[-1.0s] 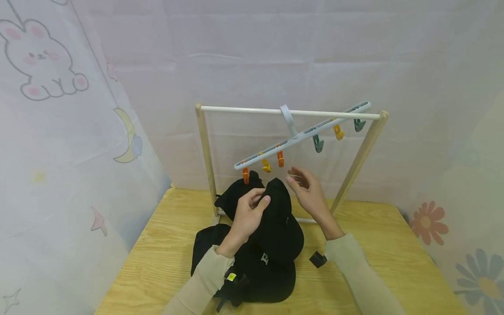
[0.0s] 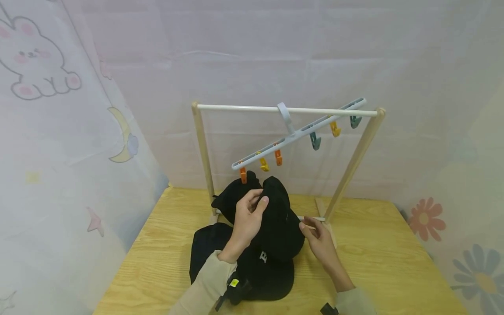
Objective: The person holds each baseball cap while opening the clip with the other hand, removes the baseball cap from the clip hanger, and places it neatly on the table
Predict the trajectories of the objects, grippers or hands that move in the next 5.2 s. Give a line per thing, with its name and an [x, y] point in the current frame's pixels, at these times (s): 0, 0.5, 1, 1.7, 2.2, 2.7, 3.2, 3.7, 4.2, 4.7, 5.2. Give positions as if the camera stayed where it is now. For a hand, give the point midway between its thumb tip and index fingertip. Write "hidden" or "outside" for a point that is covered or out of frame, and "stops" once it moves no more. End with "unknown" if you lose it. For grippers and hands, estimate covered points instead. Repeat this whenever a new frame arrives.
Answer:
black baseball cap: [280, 220] [282, 226] [282, 237] [284, 244] [283, 249] [279, 252] [276, 255] [275, 259] [275, 261] stops
left hand: [273, 197] [272, 205] [270, 220] [267, 225] [267, 229] [263, 231] [263, 241] [262, 246] [260, 251] [260, 254] [257, 258]
right hand: [308, 221] [307, 228] [310, 233] [312, 236] [310, 241] [306, 246] [302, 250] [301, 250] stops

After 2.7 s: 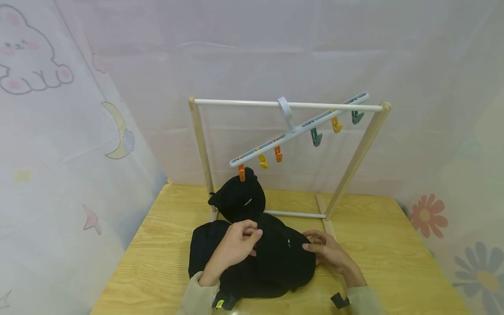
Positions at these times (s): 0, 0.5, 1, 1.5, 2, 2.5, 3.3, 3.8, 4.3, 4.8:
black baseball cap: [283, 250] [280, 254] [278, 257] [278, 260] stops
left hand: [266, 230] [265, 240] [264, 245] [263, 250] [263, 253] [260, 257] [241, 211] [234, 192] [233, 186] [238, 185]
right hand: [309, 243] [305, 246] [304, 247] [304, 247] [304, 248] [302, 250] [281, 211] [255, 181] [244, 170] [241, 170]

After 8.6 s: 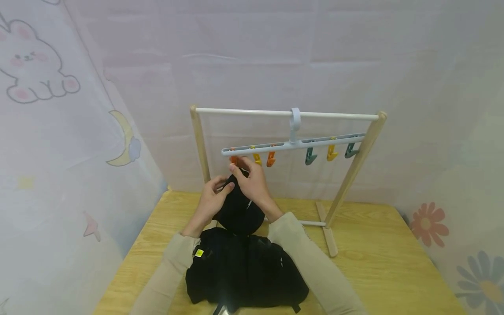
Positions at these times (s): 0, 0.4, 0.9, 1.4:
black baseball cap: [239, 207] [241, 203] [243, 203] [251, 201]
right hand: [236, 160] [236, 163] [251, 175] [278, 194]

